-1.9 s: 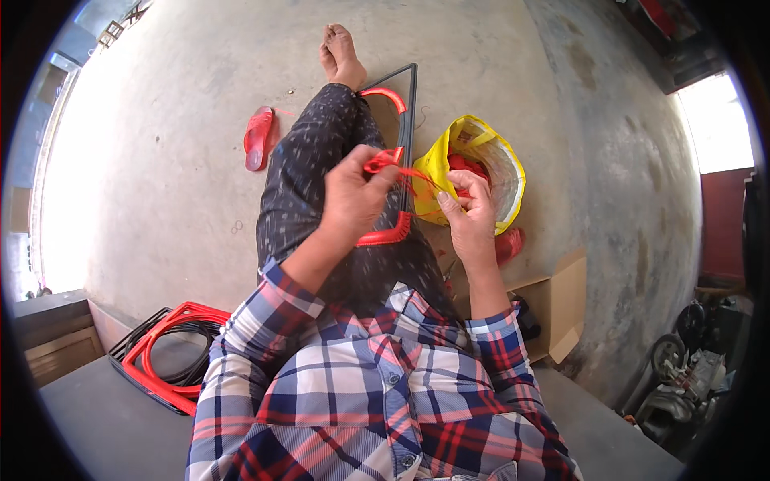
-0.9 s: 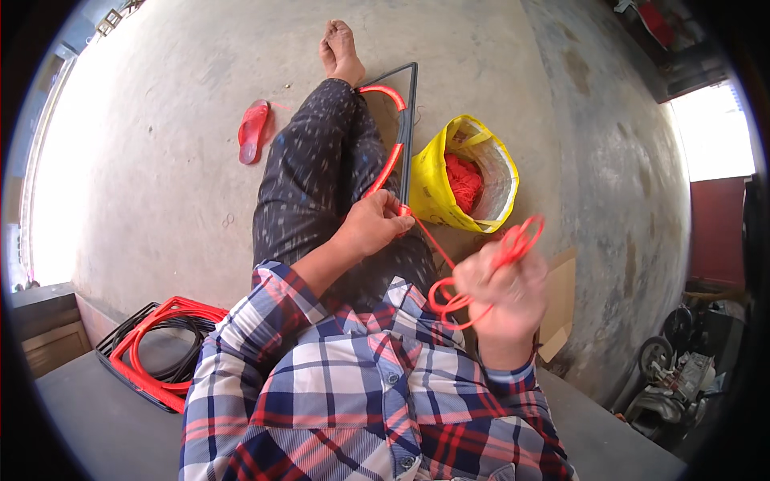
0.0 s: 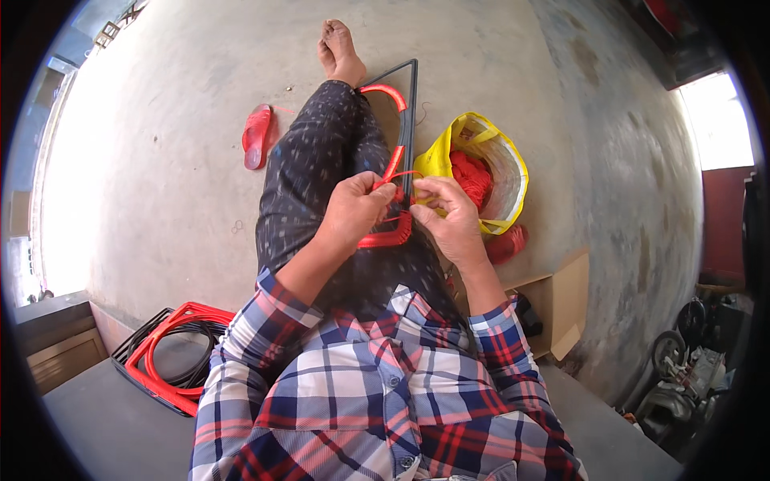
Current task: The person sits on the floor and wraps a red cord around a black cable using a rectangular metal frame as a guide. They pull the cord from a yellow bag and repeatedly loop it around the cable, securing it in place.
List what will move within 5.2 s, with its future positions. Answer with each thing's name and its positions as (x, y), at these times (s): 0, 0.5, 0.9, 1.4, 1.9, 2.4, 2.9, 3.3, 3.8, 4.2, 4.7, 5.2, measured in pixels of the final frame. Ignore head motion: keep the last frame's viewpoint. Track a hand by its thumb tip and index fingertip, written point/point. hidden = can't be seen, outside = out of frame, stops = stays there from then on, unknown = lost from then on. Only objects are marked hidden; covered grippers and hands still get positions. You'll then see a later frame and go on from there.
red cord bundle: (392, 192) (599, 244) (660, 326) (504, 254) (407, 178) (511, 216) (669, 439) (568, 251) (399, 190) (431, 191) (632, 301) (436, 187)
left hand: (396, 183)/(394, 195) (394, 179)/(394, 195) (396, 193)/(397, 195) (427, 227)/(427, 218) (383, 202)/(387, 196) (396, 199)/(387, 166) (399, 193)/(391, 160) (397, 184)/(397, 177) (390, 188)/(392, 199) (393, 174)/(399, 190) (397, 187)/(395, 198) (445, 194)/(445, 189)
right hand: (414, 206)/(418, 189) (641, 232)/(632, 223) (675, 323)/(667, 322) (525, 241)/(513, 261) (420, 202)/(417, 188) (521, 226)/(514, 198) (688, 425)/(680, 396) (558, 264)/(560, 256) (424, 203)/(425, 196) (451, 186)/(445, 174) (647, 285)/(630, 296) (444, 211)/(446, 212)

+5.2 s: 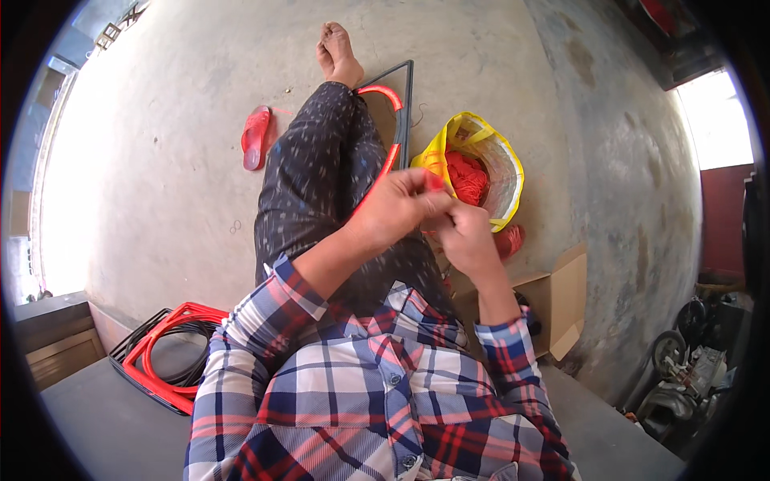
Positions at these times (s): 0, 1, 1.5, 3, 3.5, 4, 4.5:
red cord bundle: (433, 185) (610, 198) (615, 276) (502, 244) (400, 176) (482, 170) (564, 249)
left hand: (442, 191)/(441, 187) (395, 193)/(386, 166) (398, 191)/(398, 176) (428, 211)/(425, 209) (374, 188)/(376, 183) (391, 192)/(388, 167) (404, 200)/(402, 160)
right hand: (441, 209)/(443, 210) (637, 226)/(588, 253) (589, 273)/(561, 281) (518, 221)/(502, 237) (428, 197)/(425, 187) (486, 186)/(479, 165) (578, 281)/(563, 248)

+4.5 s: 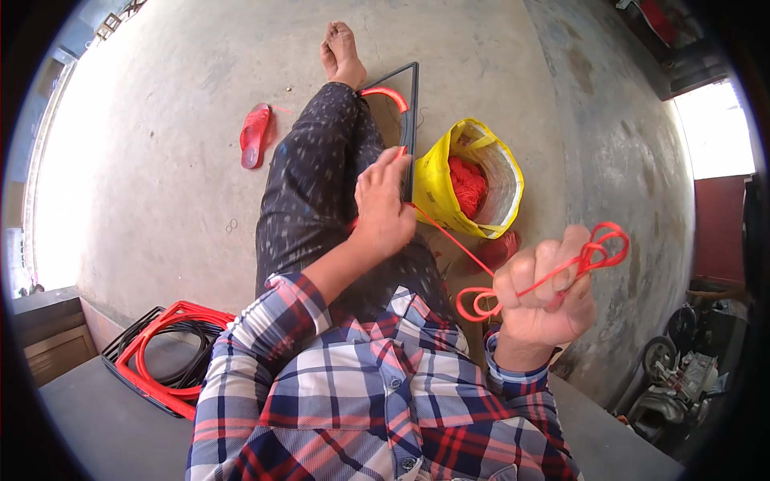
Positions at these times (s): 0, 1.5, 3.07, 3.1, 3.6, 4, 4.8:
red cord bundle: (571, 265) (540, 204) (411, 194) (421, 192) (502, 227) (450, 251) (399, 214)
rectangular metal frame with black cable and red wrapping: (404, 153) (404, 157) (402, 157) (402, 157) (410, 177) (412, 176) (407, 171)
left hand: (406, 205)/(405, 165) (398, 190)/(406, 198) (385, 196)/(382, 177) (381, 191)/(375, 168) (408, 232)/(401, 189) (414, 223)/(409, 187) (393, 203)/(393, 213)
right hand: (583, 294)/(570, 263) (555, 199)/(542, 192) (423, 205)/(422, 193) (435, 201)/(434, 190) (503, 216)/(491, 215) (445, 255)/(446, 261) (417, 224)/(416, 212)

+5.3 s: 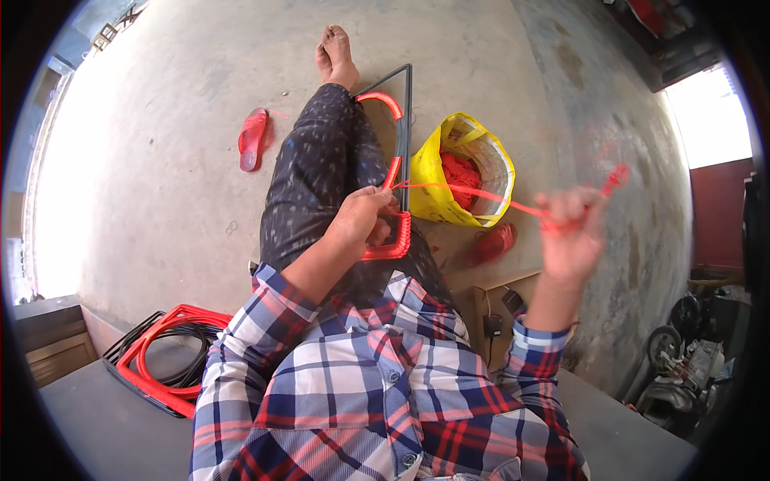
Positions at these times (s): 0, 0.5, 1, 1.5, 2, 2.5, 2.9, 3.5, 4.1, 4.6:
red cord bundle: (577, 207) (642, 272) (367, 165) (428, 209) (664, 316) (473, 197) (458, 211) (431, 212) (565, 207) (682, 343)
left hand: (385, 188)/(394, 200) (397, 203)/(401, 209) (398, 180)/(399, 181) (381, 208)/(376, 184) (398, 204)/(397, 183) (389, 211)/(390, 199) (402, 211)/(402, 205) (395, 212)/(391, 186) (392, 212)/(394, 188) (399, 210)/(393, 167)
right hand: (600, 202)/(583, 201) (638, 273)/(629, 272) (432, 205)/(435, 200) (434, 209)/(434, 198) (688, 292)/(651, 300) (480, 200)/(473, 204) (459, 208)/(453, 211) (426, 209)/(426, 211) (594, 187)/(566, 203) (700, 356)/(663, 381)

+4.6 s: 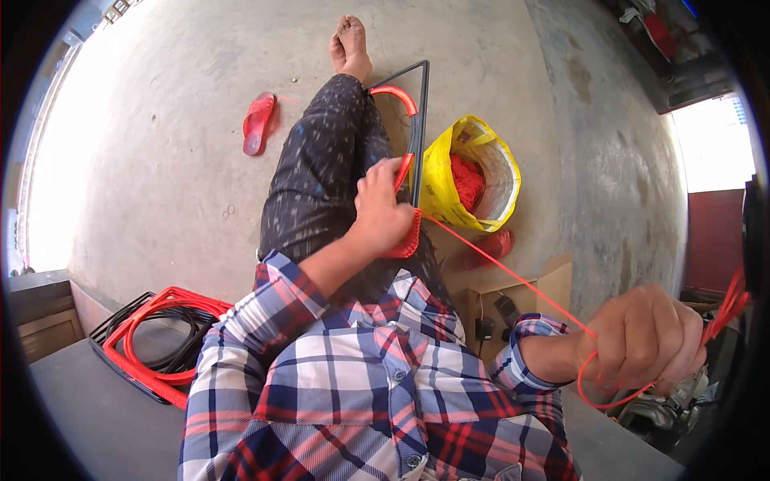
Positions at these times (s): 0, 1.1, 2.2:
red cord bundle: (680, 349) (400, 191) (462, 220)
left hand: (409, 206)/(407, 163) (392, 187)/(394, 200) (448, 229)/(448, 216)
right hand: (696, 361)/(662, 383) (420, 207)/(423, 188) (492, 224)/(475, 250)

